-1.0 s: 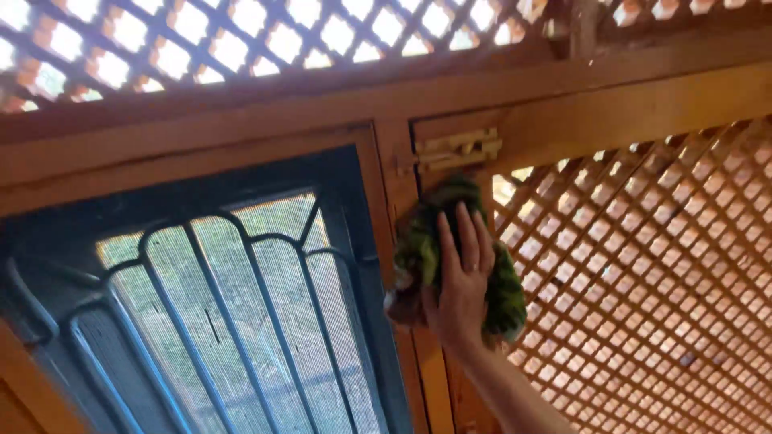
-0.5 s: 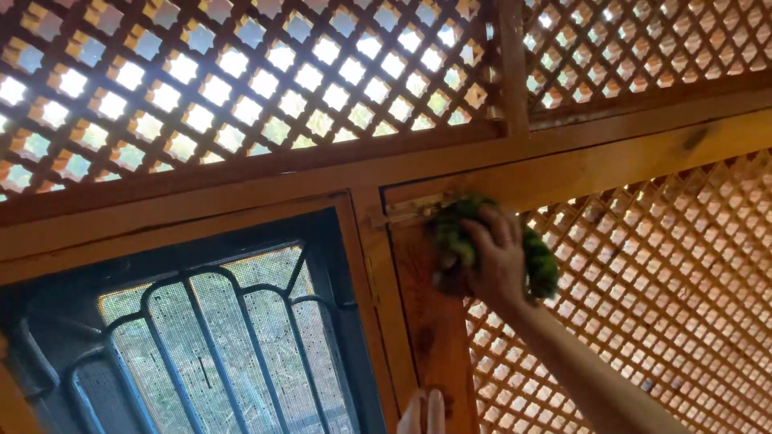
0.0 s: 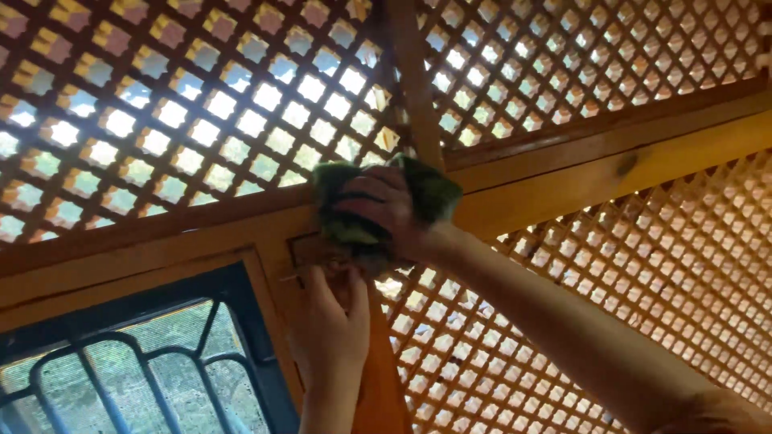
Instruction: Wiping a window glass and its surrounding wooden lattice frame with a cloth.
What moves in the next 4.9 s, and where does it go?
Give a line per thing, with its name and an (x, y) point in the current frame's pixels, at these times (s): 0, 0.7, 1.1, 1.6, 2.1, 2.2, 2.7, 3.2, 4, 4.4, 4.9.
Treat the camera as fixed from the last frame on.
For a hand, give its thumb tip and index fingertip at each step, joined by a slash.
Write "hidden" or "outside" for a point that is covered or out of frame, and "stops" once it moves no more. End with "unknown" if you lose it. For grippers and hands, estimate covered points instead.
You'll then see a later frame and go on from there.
green patterned cloth: (384, 207) (493, 200) (495, 200) (455, 243) (373, 293) (368, 293) (383, 287) (384, 281) (349, 383) (390, 348) (397, 352)
metal slide bolt: (323, 268) (323, 268) (323, 268) (323, 268) (323, 268) (323, 268) (323, 268) (323, 268) (323, 268) (332, 255) (330, 254)
left hand: (355, 271)/(333, 265) (348, 266)/(345, 288) (349, 258)/(345, 286) (384, 352)/(365, 324) (385, 374)/(362, 325) (388, 374)/(364, 322) (386, 380)/(366, 329) (390, 379)/(366, 336) (335, 376)/(323, 359) (409, 363)/(390, 347) (406, 367)/(390, 345)
right hand: (360, 234)/(338, 203) (457, 201)/(455, 180) (454, 202)/(456, 178) (411, 263)/(407, 234) (333, 278)/(370, 250) (332, 279)/(367, 251) (339, 277)/(378, 235) (336, 273)/(367, 233) (338, 336)/(346, 323) (335, 268)/(349, 255) (336, 269)/(349, 256)

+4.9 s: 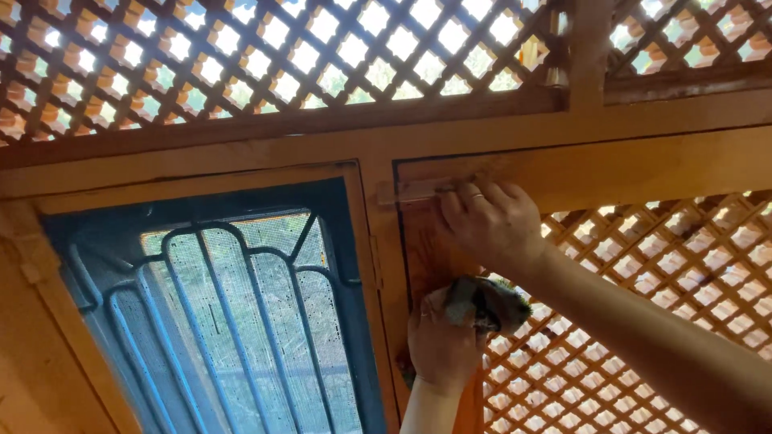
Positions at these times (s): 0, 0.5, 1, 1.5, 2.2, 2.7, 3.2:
green patterned cloth: (476, 311) (480, 312) (481, 311) (482, 311) (411, 393) outside (394, 417)
wooden lattice shutter: (615, 338) (615, 338) (615, 338) (615, 338) (615, 338) (623, 408) (622, 398)
left hand: (483, 328)/(470, 302) (486, 332)/(473, 304) (485, 329)/(475, 301) (485, 327)/(475, 303) (437, 387)/(420, 369) outside (404, 411)/(395, 400)
right hand: (436, 207)/(453, 196) (442, 202)/(458, 195) (445, 193)/(462, 193) (452, 195)/(476, 194) outside outside outside

